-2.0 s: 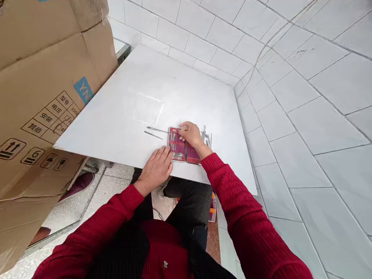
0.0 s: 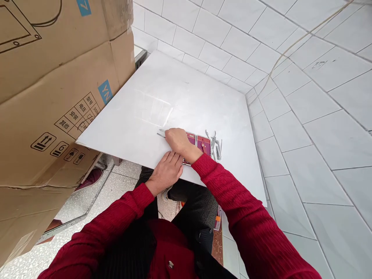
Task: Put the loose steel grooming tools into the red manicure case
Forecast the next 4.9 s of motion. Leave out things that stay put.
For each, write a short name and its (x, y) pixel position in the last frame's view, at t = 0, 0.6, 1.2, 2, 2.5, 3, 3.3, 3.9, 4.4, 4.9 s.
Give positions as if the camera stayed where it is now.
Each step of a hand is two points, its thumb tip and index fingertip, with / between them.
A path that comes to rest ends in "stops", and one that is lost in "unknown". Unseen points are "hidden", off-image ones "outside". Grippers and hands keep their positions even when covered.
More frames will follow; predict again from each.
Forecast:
flat slim steel manicure tool: (163, 136) (173, 128) (193, 134) (190, 141) (190, 142) hidden hidden hidden hidden hidden
thin steel manicure pick: hidden hidden hidden hidden hidden (169, 132) (168, 133) (168, 134) (182, 134) (195, 141)
right hand: (167, 138)/(167, 139) (176, 133)/(175, 135) (192, 137)/(191, 127) (193, 136)/(188, 134) (193, 140)/(188, 136) (174, 134)/(173, 137) (172, 133)/(172, 135) (172, 133)/(170, 135) (181, 137)/(183, 132) (194, 139)/(196, 127)

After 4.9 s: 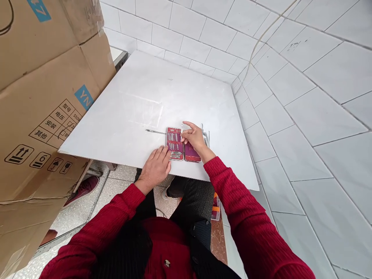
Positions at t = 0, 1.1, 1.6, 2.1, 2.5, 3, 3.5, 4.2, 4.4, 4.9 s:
right hand: (180, 134)/(181, 122) (182, 134)/(177, 132) (182, 137)/(177, 133) (160, 132)/(159, 134) (161, 131)/(160, 133) (160, 133)/(158, 134) (162, 130)/(162, 128) (158, 134)/(157, 138) (156, 136)/(155, 136) (156, 137)/(156, 133)

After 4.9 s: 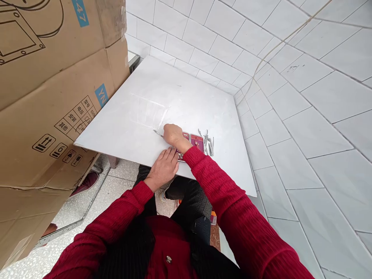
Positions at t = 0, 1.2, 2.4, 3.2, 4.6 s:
pointed steel nail file: (162, 136) (193, 133) (187, 140) hidden hidden
left hand: (177, 163)/(178, 152) (178, 159)/(179, 152) (181, 128)/(180, 132) (180, 129)/(182, 132) (192, 134)/(192, 134)
right hand: (165, 138)/(165, 134) (194, 135)/(193, 121) (190, 133)/(187, 135) (199, 154)/(197, 154) (201, 157)/(198, 155)

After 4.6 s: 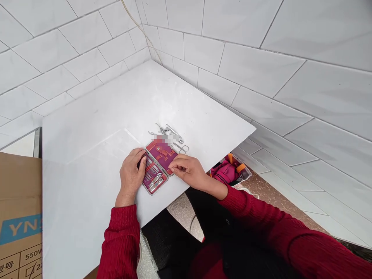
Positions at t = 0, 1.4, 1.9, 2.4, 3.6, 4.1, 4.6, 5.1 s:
left hand: (144, 157)/(147, 153) (146, 151)/(148, 150) (150, 151)/(151, 151) (151, 154)/(151, 152) (146, 156)/(148, 154) stops
right hand: (172, 168)/(168, 171) (165, 134)/(166, 137) (166, 133)/(166, 135) (164, 133)/(165, 135) (162, 134)/(162, 137) (166, 133)/(167, 133) (169, 128)/(170, 128) (169, 132)/(168, 134)

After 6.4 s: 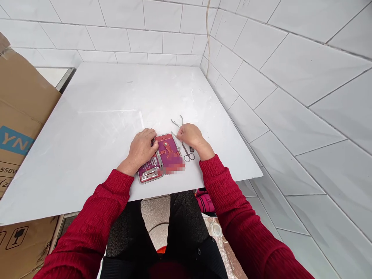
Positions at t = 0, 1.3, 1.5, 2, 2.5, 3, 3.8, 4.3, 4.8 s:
slender steel grooming tool: hidden hidden hidden hidden hidden hidden (188, 126) (183, 133) (181, 137)
right hand: (181, 138)/(179, 142) (174, 135)/(168, 126) (170, 140)/(167, 133) (170, 143)/(167, 137) (171, 142)/(167, 137) (173, 139)/(168, 141) (194, 127)/(192, 129) (187, 137)/(184, 137) (183, 137)/(180, 138)

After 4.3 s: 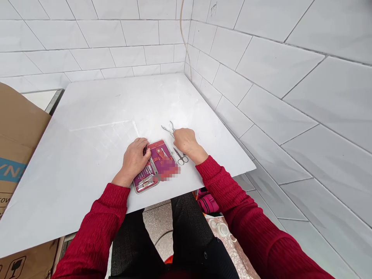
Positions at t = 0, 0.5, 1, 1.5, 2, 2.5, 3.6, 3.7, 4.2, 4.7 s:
slender steel grooming tool: (175, 138) (173, 142) (168, 145) (168, 148) (166, 149) (167, 149) hidden hidden hidden hidden
right hand: (178, 141)/(176, 142) (175, 142)/(173, 143) (167, 151)/(157, 140) (167, 149)/(161, 140) (166, 150)/(159, 141) (166, 150)/(159, 145) (186, 131)/(186, 134) (185, 133)/(187, 137) (187, 136)/(186, 139) (188, 136)/(185, 137)

